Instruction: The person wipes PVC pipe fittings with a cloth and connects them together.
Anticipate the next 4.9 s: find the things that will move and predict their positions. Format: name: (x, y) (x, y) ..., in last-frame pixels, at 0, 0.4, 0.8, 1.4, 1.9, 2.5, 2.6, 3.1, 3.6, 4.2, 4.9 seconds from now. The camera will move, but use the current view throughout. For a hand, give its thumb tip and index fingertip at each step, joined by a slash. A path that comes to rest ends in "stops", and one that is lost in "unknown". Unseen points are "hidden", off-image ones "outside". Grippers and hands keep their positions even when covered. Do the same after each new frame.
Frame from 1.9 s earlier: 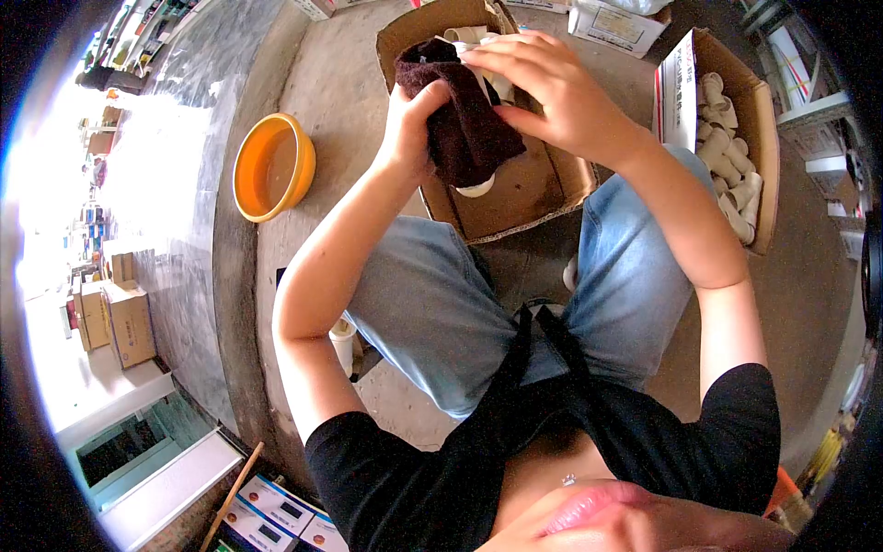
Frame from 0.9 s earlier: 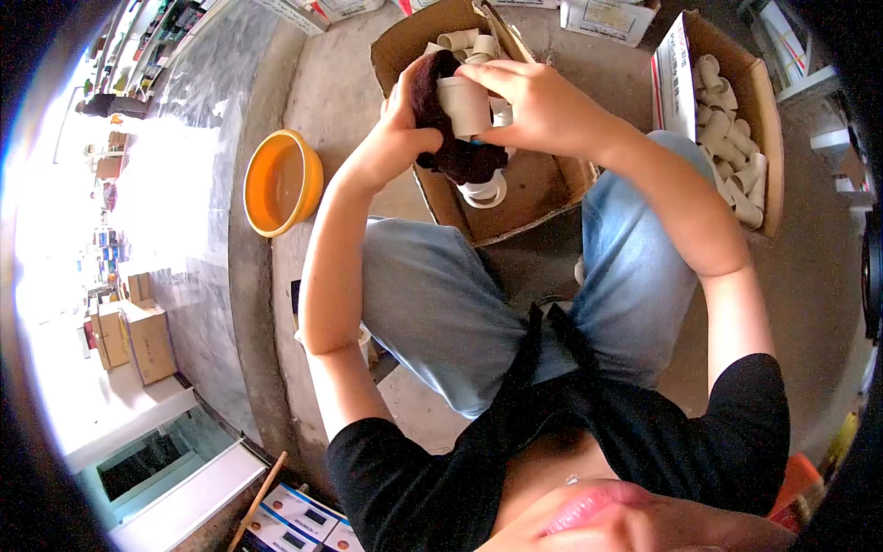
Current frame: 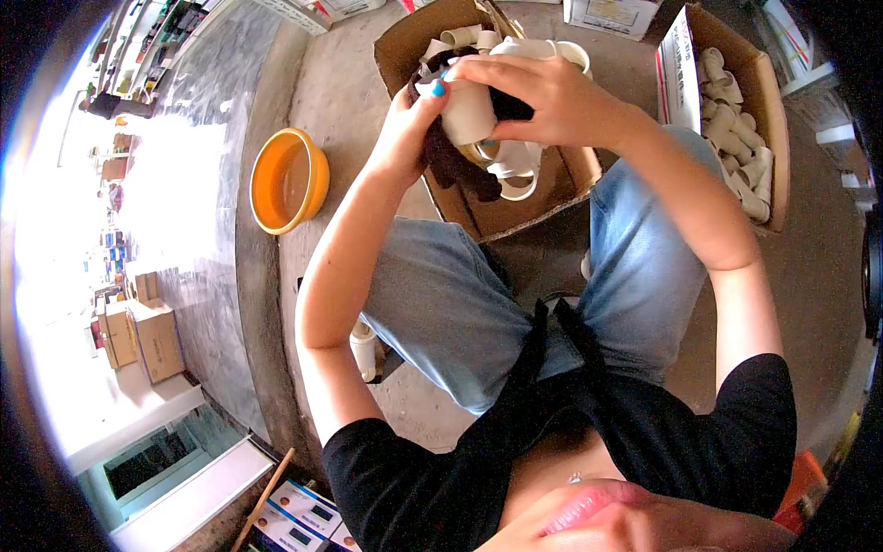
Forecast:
dark brown cloth: (448, 155) (438, 144) (423, 144) (409, 89) (410, 160) (396, 113) (400, 122) (421, 158) (402, 147) (432, 100) (405, 140)
string of white PVC pipe fittings: (491, 127) (459, 117) (436, 105) (433, 105) (461, 148) (444, 126) (455, 141) (446, 141) (448, 153) (482, 108) (509, 97)
left hand: (442, 81)/(453, 74) (447, 79)/(422, 61) (434, 93)/(392, 54) (448, 88)/(393, 59) (422, 103)/(427, 66) (451, 125)/(405, 50) (435, 144)/(414, 54) (370, 70)/(409, 66) (389, 62)/(395, 83) (439, 80)/(425, 45) (318, 82)/(380, 88)
right hand: (491, 135)/(455, 70) (472, 110)/(435, 47) (458, 110)/(417, 71) (461, 116)/(413, 81) (461, 126)/(421, 74) (462, 130)/(429, 87) (468, 141)/(435, 95) (468, 136)/(424, 82) (458, 149)/(434, 85) (467, 98)/(465, 25) (514, 20)/(510, 11)

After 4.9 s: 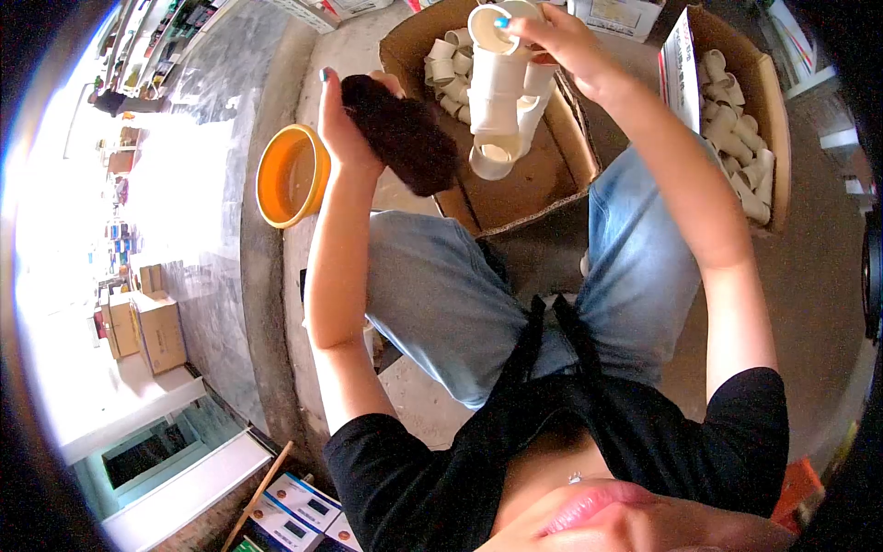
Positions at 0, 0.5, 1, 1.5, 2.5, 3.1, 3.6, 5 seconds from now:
dark brown cloth: (403, 134) (430, 123) (444, 100) (418, 97) (421, 121) (419, 124) (420, 108) (411, 97)
string of white PVC pipe fittings: (504, 94) (503, 102) (490, 115) (467, 99) (469, 95) (481, 145) (472, 111) (472, 124)
left hand: (321, 78)/(380, 84) (428, 98)/(407, 62) (445, 113)/(464, 76) (411, 78)/(406, 61) (422, 99)/(419, 65) (426, 104)/(430, 74) (421, 85)/(421, 64) (429, 100)/(418, 72)
right hand: (507, 19)/(505, 11) (478, 64)/(484, 8) (473, 61)/(465, 31) (475, 87)/(455, 25) (475, 88)/(455, 14) (469, 90)/(468, 49) (473, 77)/(465, 30) (473, 66)/(484, 70)

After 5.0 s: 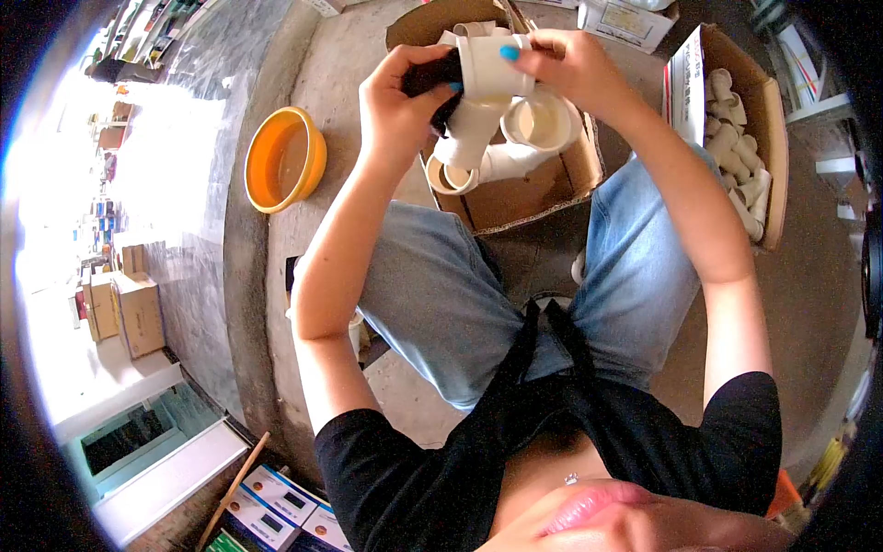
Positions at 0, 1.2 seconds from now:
right hand: (509, 58)/(512, 64) (514, 100)/(509, 5)

